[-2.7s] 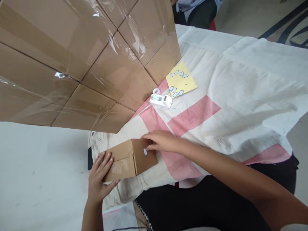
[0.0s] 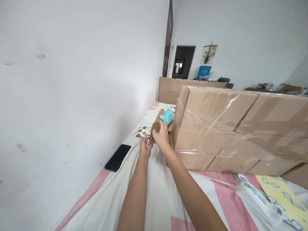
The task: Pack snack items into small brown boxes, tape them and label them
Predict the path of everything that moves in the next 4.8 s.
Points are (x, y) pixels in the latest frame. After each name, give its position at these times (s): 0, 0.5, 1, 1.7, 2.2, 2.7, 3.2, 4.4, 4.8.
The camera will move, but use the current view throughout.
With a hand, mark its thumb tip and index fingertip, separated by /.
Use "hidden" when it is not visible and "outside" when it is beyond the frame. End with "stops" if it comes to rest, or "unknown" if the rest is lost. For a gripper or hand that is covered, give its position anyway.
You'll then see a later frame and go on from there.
small brown cardboard box: (162, 122) (160, 128) (158, 175) outside hidden outside outside outside outside
blue snack bag: (167, 117) (167, 117) (142, 139) outside hidden hidden hidden hidden hidden
left hand: (147, 133)/(148, 132) (145, 133)/(145, 134) (143, 140)/(140, 135) outside/(243, 220) unknown
right hand: (154, 130)/(158, 120) (153, 132)/(153, 135) (185, 165)/(189, 161) outside outside outside outside outside outside

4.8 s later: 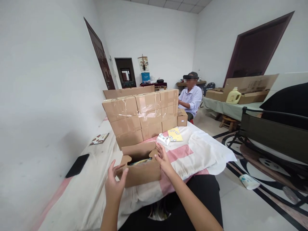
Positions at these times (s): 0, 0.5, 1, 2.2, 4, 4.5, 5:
small brown cardboard box: (141, 166) (141, 167) (134, 161) (131, 162) hidden hidden hidden
left hand: (127, 168)/(115, 159) (133, 167)/(133, 160) (146, 166)/(145, 151) (143, 163)/(143, 152) unknown
right hand: (155, 154)/(157, 144) (158, 156)/(153, 156) (164, 136)/(163, 135) (162, 136)/(166, 136) (167, 136)/(174, 138) stops

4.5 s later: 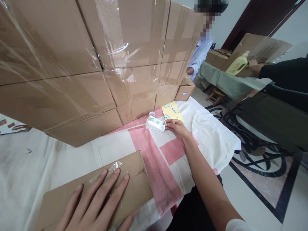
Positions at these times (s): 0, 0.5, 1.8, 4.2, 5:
right hand: (166, 125)/(175, 126) (167, 124)/(175, 127) (183, 147)/(195, 152) (134, 176)/(126, 174) (144, 164)/(137, 174)

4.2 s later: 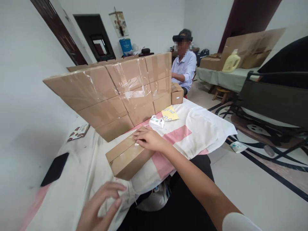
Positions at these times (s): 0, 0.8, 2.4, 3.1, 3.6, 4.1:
small brown cardboard box: (131, 156) (132, 153) (178, 147) (189, 105) (180, 97) (179, 98)
right hand: (137, 142)/(134, 142) (143, 138)/(139, 142) (198, 164)/(200, 147) (192, 107)/(195, 104) (182, 96)/(185, 93) (80, 146)/(77, 144)

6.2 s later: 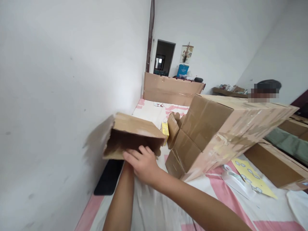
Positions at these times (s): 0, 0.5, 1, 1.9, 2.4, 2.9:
small brown cardboard box: (135, 137) (174, 213) outside outside hidden outside
pink and white soft pack: hidden (135, 133) outside outside hidden hidden
right hand: (134, 159)/(125, 152) outside outside outside unknown

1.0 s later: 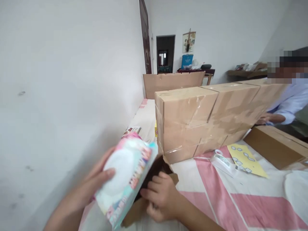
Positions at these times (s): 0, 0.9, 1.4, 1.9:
small brown cardboard box: (152, 189) (157, 209) outside outside
pink and white soft pack: (125, 178) (168, 218) outside hidden
left hand: (112, 170)/(115, 148) (166, 204)/(167, 185) outside outside/(142, 223)
right hand: (150, 203)/(145, 198) outside outside outside

